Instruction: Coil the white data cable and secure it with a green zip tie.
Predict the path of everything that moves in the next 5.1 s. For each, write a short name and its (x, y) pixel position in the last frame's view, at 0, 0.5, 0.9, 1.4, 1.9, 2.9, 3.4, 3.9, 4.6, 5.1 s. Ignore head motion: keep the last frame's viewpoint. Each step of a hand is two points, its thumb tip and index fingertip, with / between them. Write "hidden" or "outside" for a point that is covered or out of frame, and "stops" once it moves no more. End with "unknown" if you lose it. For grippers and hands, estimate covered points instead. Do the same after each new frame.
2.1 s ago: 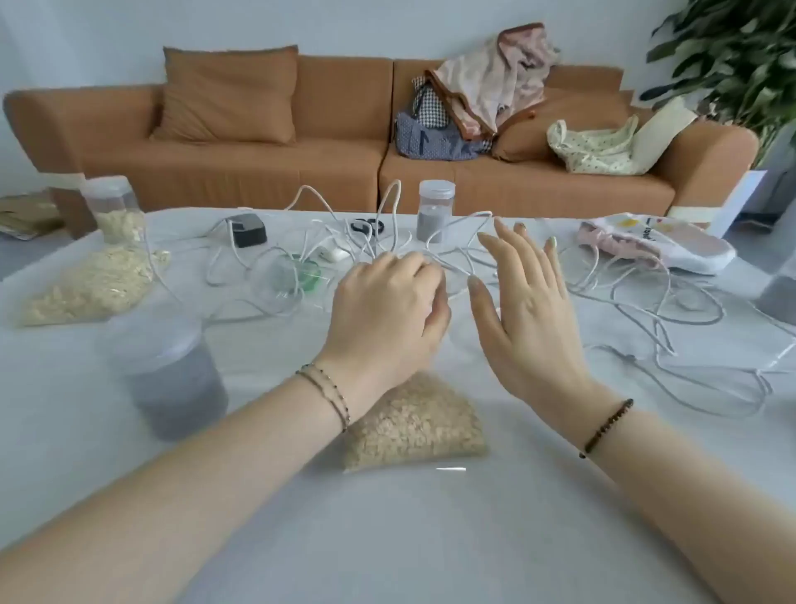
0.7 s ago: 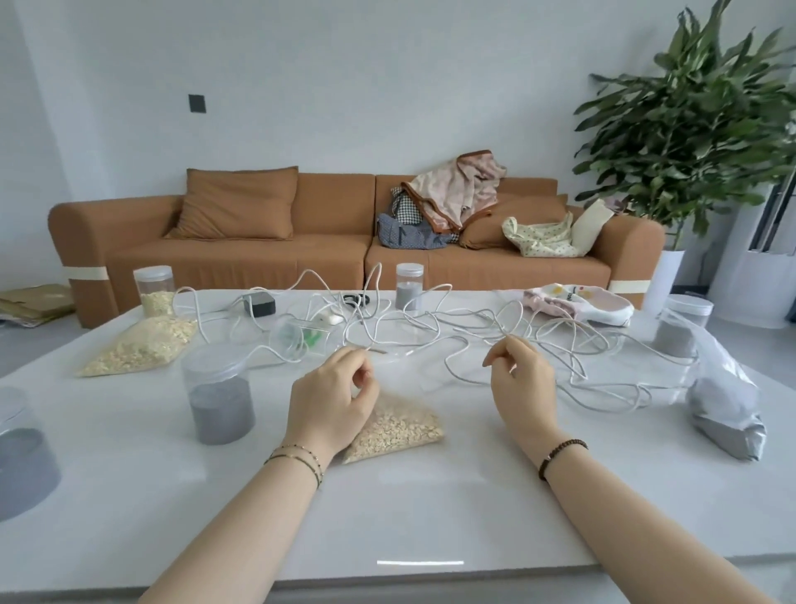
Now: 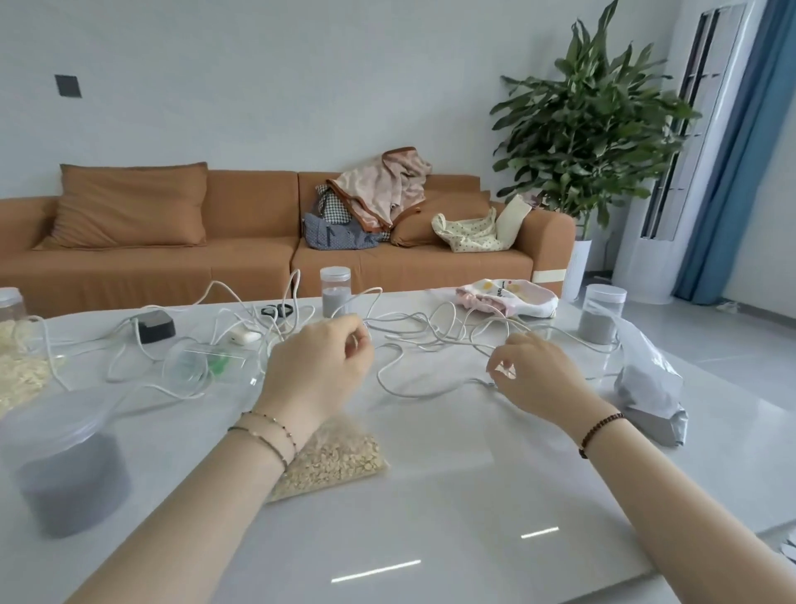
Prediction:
white data cable: (479, 345) (484, 346) (480, 321) (367, 316) (379, 300) (309, 344) (343, 375) (365, 343) (329, 290) (325, 280)
left hand: (362, 339)/(360, 352) (360, 362)/(355, 372) (364, 356)/(368, 367) (330, 322)/(335, 329) (335, 309)/(349, 326) (229, 303)/(245, 293) (379, 340)/(372, 374) (360, 342)/(346, 379) (332, 308)/(336, 340) (346, 305)/(346, 324)
right hand: (496, 369)/(488, 370) (496, 370)/(494, 365) (465, 268)/(475, 263) (404, 290)/(418, 288) (421, 286)/(440, 297) (361, 341)/(380, 363) (373, 343)/(398, 355) (387, 317)/(416, 321) (382, 312)/(388, 328) (358, 340)/(367, 352)

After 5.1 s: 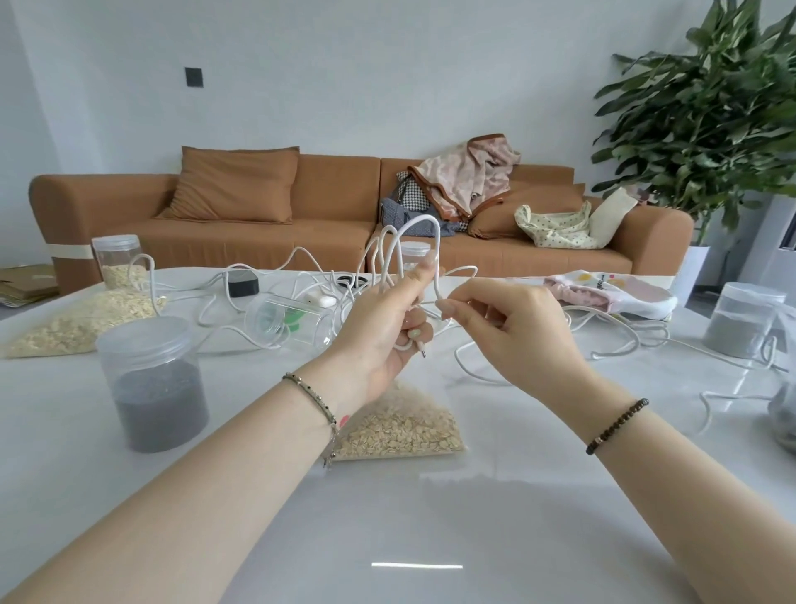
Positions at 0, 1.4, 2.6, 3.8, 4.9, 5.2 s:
white data cable: (417, 224) (355, 245) (412, 223) (384, 241) (352, 248) (326, 252)
left hand: (436, 259)/(433, 281) (386, 251)/(385, 270) (437, 270)/(451, 293) (428, 258)/(431, 275) (396, 238)/(380, 295) (354, 231)/(366, 275)
right hand: (445, 301)/(453, 316) (453, 314)/(461, 330) (531, 237)/(546, 281) (470, 276)/(472, 282) (438, 313)/(448, 327) (442, 307)/(449, 314)

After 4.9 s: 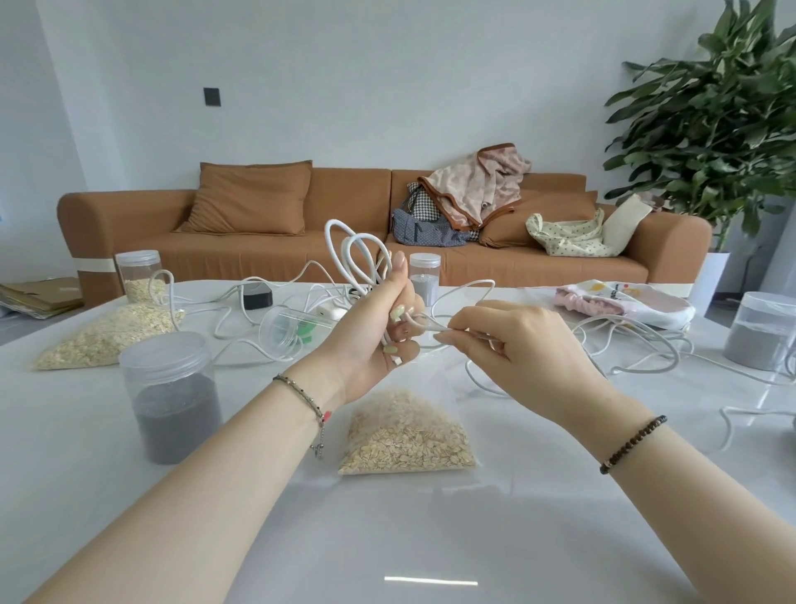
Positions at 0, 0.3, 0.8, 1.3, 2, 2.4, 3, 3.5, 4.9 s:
white data cable: (363, 264) (337, 268) (307, 267) (388, 289) (404, 272) (410, 281) (431, 309) (395, 267) (363, 266)
left hand: (405, 254)/(390, 310) (365, 247)/(377, 290) (333, 243)/(351, 278) (423, 293)/(457, 308) (436, 297)/(461, 313) (446, 310)/(453, 319) (463, 328)/(438, 361) (416, 268)/(399, 305) (394, 254)/(396, 297)
right hand: (448, 328)/(458, 341) (452, 322)/(459, 328) (459, 334)/(455, 342) (468, 320)/(469, 331) (479, 291)/(500, 310) (500, 274)/(493, 274) (475, 296)/(477, 302) (483, 296)/(486, 303) (433, 405)/(434, 325)

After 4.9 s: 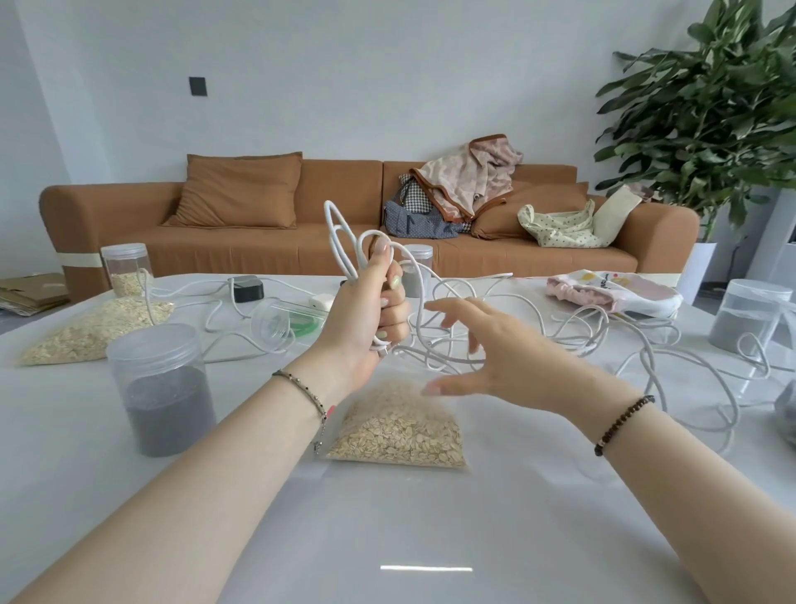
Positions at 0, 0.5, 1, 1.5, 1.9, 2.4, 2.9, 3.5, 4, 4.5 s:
white data cable: (354, 255) (346, 253) (364, 265) (378, 267) (457, 333) (459, 334) (417, 286) (316, 269) (328, 272) (371, 306)
left hand: (386, 244)/(389, 286) (364, 238)/(378, 285) (415, 257)/(417, 275) (417, 266)/(408, 299) (504, 373)/(475, 387) (507, 364)/(471, 378) (449, 285)/(436, 314) (335, 252)/(352, 269) (356, 269)/(357, 281) (400, 308)/(406, 330)
right hand: (426, 393)/(427, 315) (454, 314)/(438, 293) (451, 319)/(437, 314) (439, 302)/(432, 259) (442, 279)/(428, 265) (443, 287)/(442, 296) (456, 272)/(448, 225) (434, 326)/(444, 339) (431, 352)/(438, 359) (422, 350)/(422, 358)

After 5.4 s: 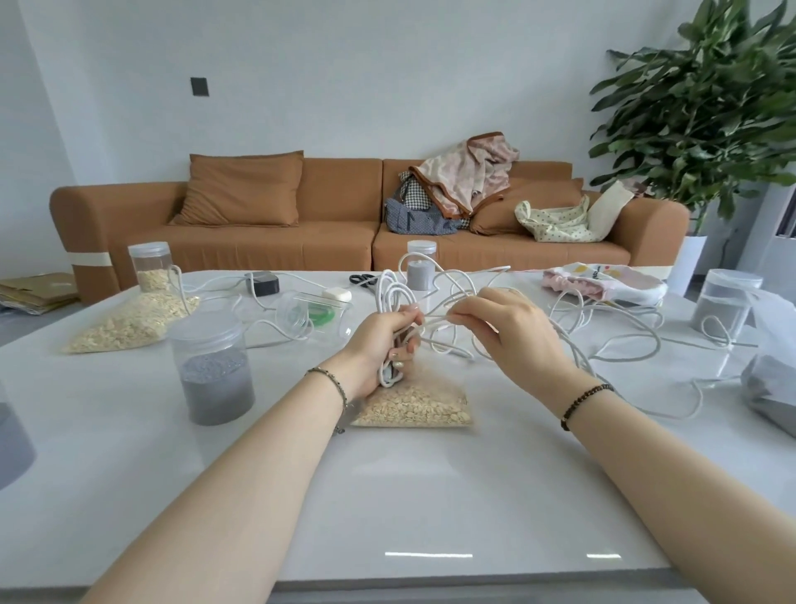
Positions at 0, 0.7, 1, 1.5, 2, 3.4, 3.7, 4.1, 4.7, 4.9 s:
white data cable: (396, 299) (418, 308) (411, 311) (405, 315) (398, 286) (384, 279) (348, 274) (335, 260) (349, 270) (328, 275)
left hand: (414, 311)/(419, 325) (407, 270)/(411, 334) (383, 273)/(407, 338) (391, 273)/(403, 337) (418, 285)/(394, 322) (417, 279)/(420, 295) (372, 256)/(379, 286) (359, 244)/(358, 274) (375, 260)/(372, 289) (354, 260)/(356, 286)
right hand: (457, 312)/(457, 315) (480, 308)/(487, 317) (487, 313)/(503, 323) (469, 288)/(477, 298) (453, 280)/(475, 295) (429, 308)/(443, 322) (415, 318)/(425, 329) (438, 318)/(461, 332) (474, 307)/(482, 315) (443, 339)/(455, 338)

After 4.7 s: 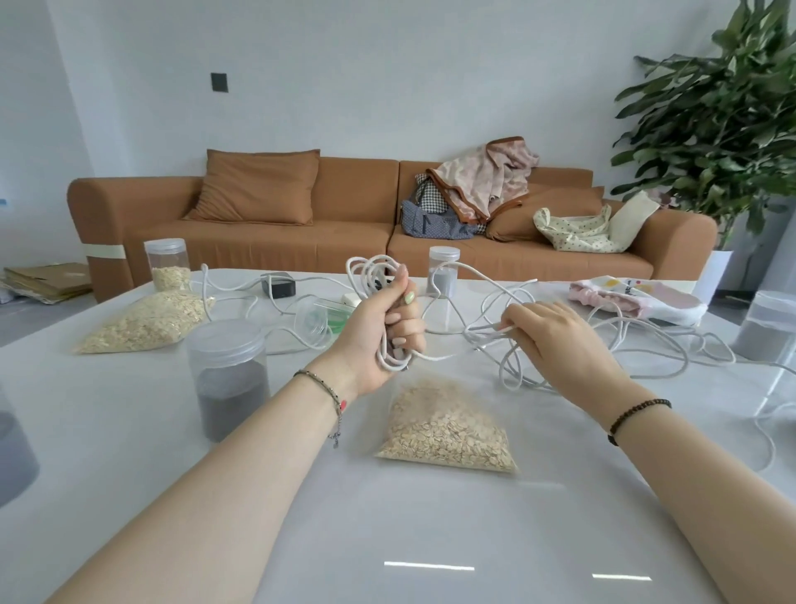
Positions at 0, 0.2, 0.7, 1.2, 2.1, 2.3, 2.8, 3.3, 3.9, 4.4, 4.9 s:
white data cable: (377, 279) (355, 283) (402, 300) (448, 317) (379, 264) (354, 255) (395, 279) (437, 312) (397, 291) (392, 282) (362, 279)
left hand: (407, 269)/(404, 302) (383, 268)/(385, 296) (441, 295)/(446, 323) (478, 332)/(481, 348) (409, 248)/(411, 280) (382, 234)/(388, 265) (439, 286)/(426, 298) (475, 323)/(459, 340) (397, 258)/(433, 286) (424, 262)/(437, 294) (383, 253)/(394, 281)
right hand: (509, 323)/(516, 332) (476, 356)/(489, 356) (468, 320)/(477, 338) (484, 314)/(485, 332) (532, 314)/(561, 334) (527, 318)/(553, 334) (454, 343)/(461, 284) (497, 293)/(481, 272) (495, 297)/(493, 306) (464, 320)/(474, 330) (442, 342)/(442, 346)

